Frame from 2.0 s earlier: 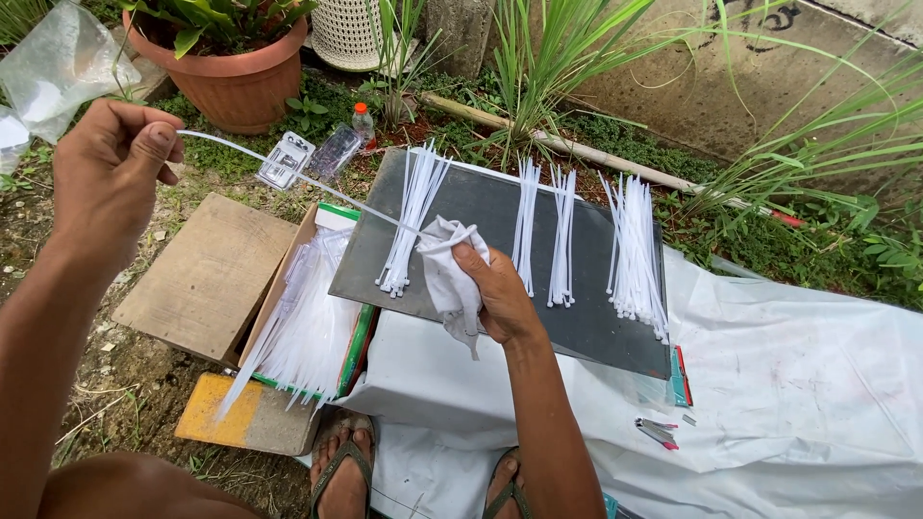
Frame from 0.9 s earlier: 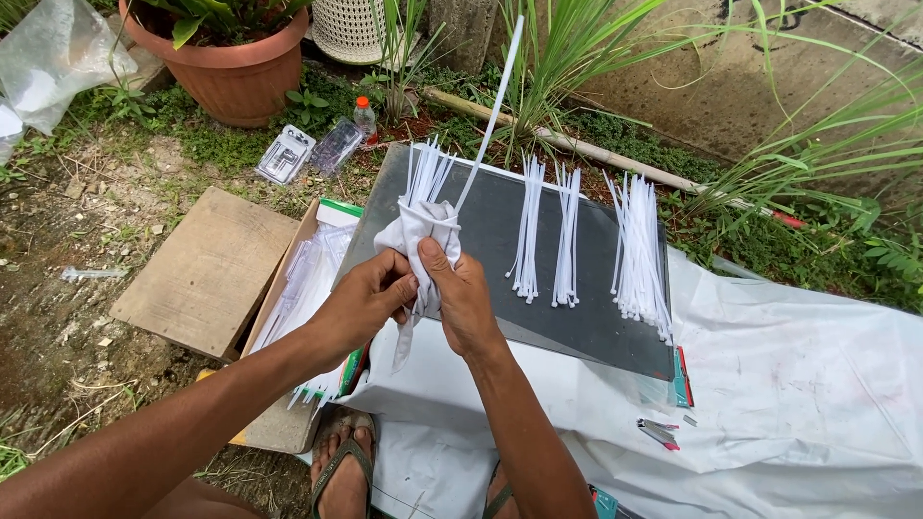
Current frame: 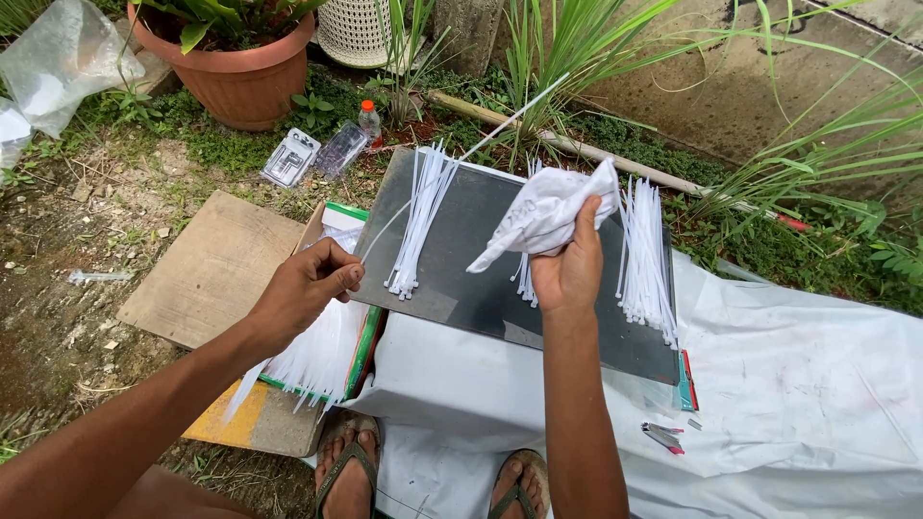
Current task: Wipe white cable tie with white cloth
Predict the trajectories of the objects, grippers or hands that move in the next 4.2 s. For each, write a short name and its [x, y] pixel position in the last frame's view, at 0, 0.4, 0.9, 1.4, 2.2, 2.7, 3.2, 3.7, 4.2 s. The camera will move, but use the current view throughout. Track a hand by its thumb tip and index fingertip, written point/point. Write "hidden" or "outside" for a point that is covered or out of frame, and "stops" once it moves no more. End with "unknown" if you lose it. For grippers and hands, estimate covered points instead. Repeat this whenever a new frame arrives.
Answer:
white cloth: [548, 212] [364, 237] [340, 221] [578, 182] [488, 249] [503, 259] [508, 274] stops
white cable tie: [450, 166] [451, 150] [412, 190] [492, 240] [414, 189] [409, 202] stops
left hand: [360, 267]/[359, 274] [396, 279]/[386, 283] [392, 281]/[391, 292] [390, 306]/[387, 314] [377, 255]/[373, 259] [383, 265]/[375, 269] [302, 349]/[291, 341] [290, 338]/[290, 335] [238, 244]/[236, 243]
right hand: [597, 199]/[577, 183] [403, 251]/[392, 254] [402, 241]/[399, 233] [614, 168]/[599, 154] [468, 270]/[469, 245] [464, 283]/[462, 255] [461, 285]/[459, 255] [455, 284]/[460, 253] [451, 281]/[459, 254]

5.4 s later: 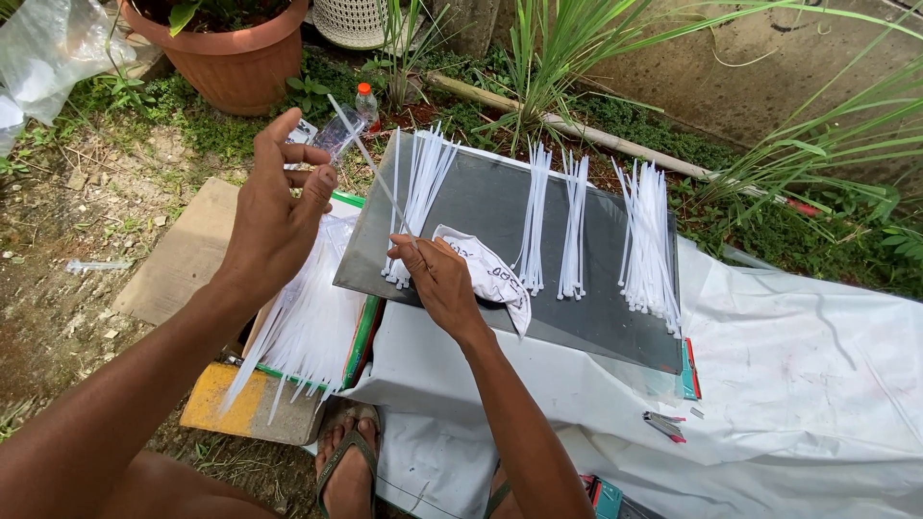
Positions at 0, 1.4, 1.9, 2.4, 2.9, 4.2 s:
white cloth: [485, 274] [485, 274] [466, 247] [419, 244] [435, 227] [423, 216]
white cable tie: [375, 170] [454, 193] [463, 203] [432, 121] [479, 149] [443, 129]
left hand: [325, 165]/[295, 118] [417, 296]/[416, 295] [395, 267]/[400, 267] [424, 246]/[424, 250] [425, 257]/[426, 261] [420, 243]/[418, 244]
right hand: [401, 247]/[383, 249] [433, 234]/[419, 227] [476, 245]/[477, 247] [425, 243]/[424, 230] [446, 217]/[443, 219] [432, 223]/[427, 224]

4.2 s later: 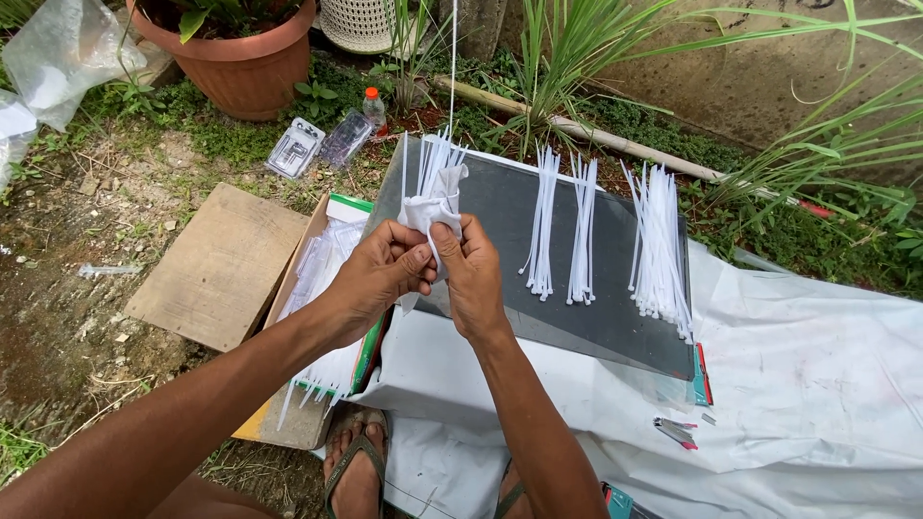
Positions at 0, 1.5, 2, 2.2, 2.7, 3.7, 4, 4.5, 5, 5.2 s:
white cloth: [433, 216] [469, 227] [448, 236] [543, 205] [544, 217] [481, 271] stops
white cable tie: [451, 130] [519, 181] [489, 190] [488, 244] [386, 174] [403, 201] stops
left hand: [428, 244]/[426, 245] [432, 283]/[427, 280] [424, 282]/[418, 278] [403, 289]/[395, 288] [359, 249]/[356, 252] [385, 282]/[388, 272] [395, 283]/[406, 267] [303, 327]/[295, 319] [295, 360]/[285, 358] [293, 352]/[277, 351]
right hand: [441, 224]/[435, 225] [499, 216]/[487, 205] [470, 224]/[462, 217] [577, 194]/[569, 179] [557, 200]/[549, 200] [450, 277]/[454, 248] stops

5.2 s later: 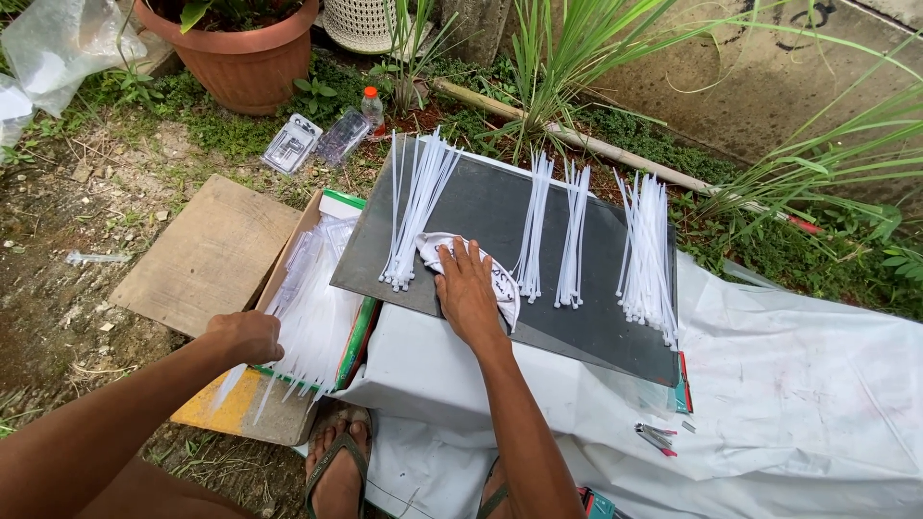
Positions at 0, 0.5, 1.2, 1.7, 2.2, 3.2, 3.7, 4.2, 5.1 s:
clear plastic blister pack: hidden hidden [303, 254] [317, 249] [273, 228] [172, 294] stops
clear plastic blister pack: hidden hidden hidden hidden hidden hidden hidden [223, 215] [230, 261]
left hand: [281, 347]/[265, 347] [254, 314]/[244, 302] [291, 338]/[285, 322] [303, 272]/[290, 259] [250, 228]/[238, 227] [337, 266]/[328, 266] [334, 275]/[325, 272] [226, 244]/[223, 247] [317, 322]/[307, 317]

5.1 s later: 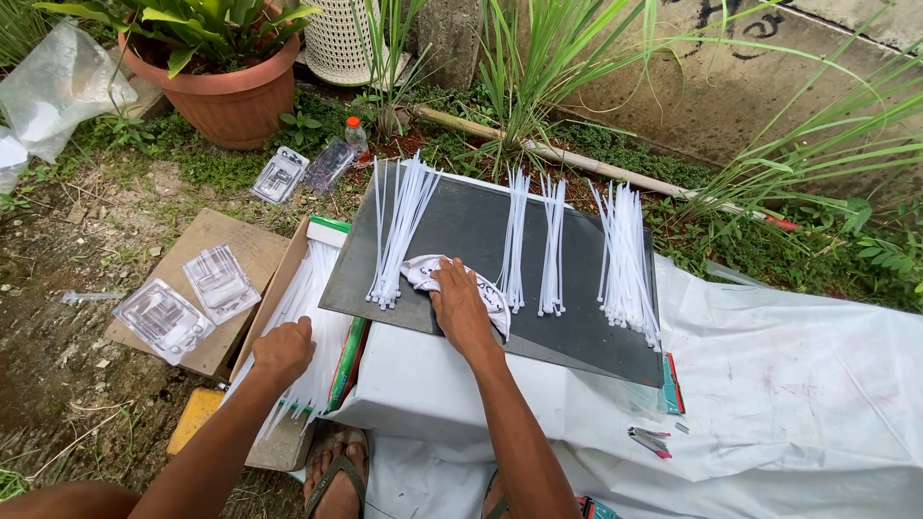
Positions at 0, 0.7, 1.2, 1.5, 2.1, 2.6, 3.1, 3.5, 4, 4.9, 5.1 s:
white cloth: [457, 290] [457, 290] [457, 290] [452, 266] [454, 237] [418, 272] [397, 275] [404, 288] [465, 268] [406, 266] [440, 254]
white cable tie: hidden hidden [285, 291] [265, 253] [427, 270] [439, 293] [434, 299] [424, 293] [374, 238] [468, 171] [499, 197]
left hand: [312, 343]/[301, 339] [302, 345]/[294, 337] [252, 294]/[249, 288] [177, 252]/[160, 262] [377, 320]/[381, 327] [375, 229]/[389, 206] [382, 259]/[381, 257] [389, 278]/[389, 277] [230, 222]/[230, 221] [397, 304]/[389, 307] [404, 308]/[401, 313]
right hand: [435, 295]/[432, 277] [435, 297]/[432, 280] [438, 293]/[434, 279] [458, 273]/[451, 269] [488, 221]/[474, 205] [422, 261]/[413, 263] [395, 276]/[398, 279] [401, 292]/[403, 293] [464, 269]/[469, 276] [411, 254]/[397, 247] [451, 235]/[435, 226]

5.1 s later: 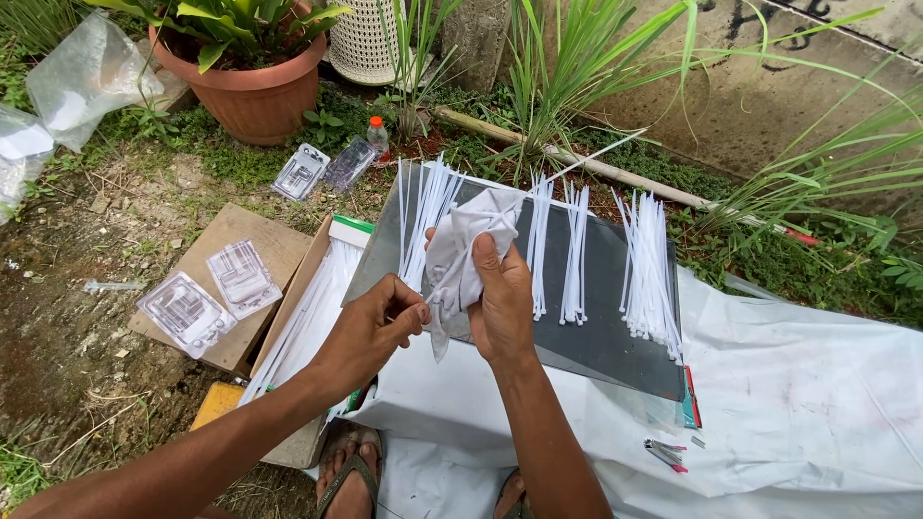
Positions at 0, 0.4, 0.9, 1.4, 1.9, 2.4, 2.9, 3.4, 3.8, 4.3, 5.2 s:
white cloth: [466, 252] [449, 264] [549, 228] [428, 270] [603, 224] [481, 247] [486, 294] stops
white cable tie: [528, 196] [502, 201] [467, 173] [494, 185] [485, 279] [416, 229] [399, 119] [429, 220] [415, 234] stops
left hand: [428, 306]/[423, 310] [420, 326]/[420, 332] [409, 319]/[411, 323] [415, 312]/[412, 316] [372, 314]/[369, 314] [362, 272]/[359, 277] [306, 196]/[303, 201] [368, 264]/[361, 271] [378, 264]/[360, 268] [309, 366]/[301, 358] [244, 316]/[244, 321]
right hand: [480, 234]/[463, 224] [455, 242]/[448, 233] [596, 206]/[570, 187] [433, 256]/[424, 260] [645, 196]/[623, 183] [481, 262]/[478, 254] [466, 293]/[469, 264] [463, 290]/[465, 266] stops

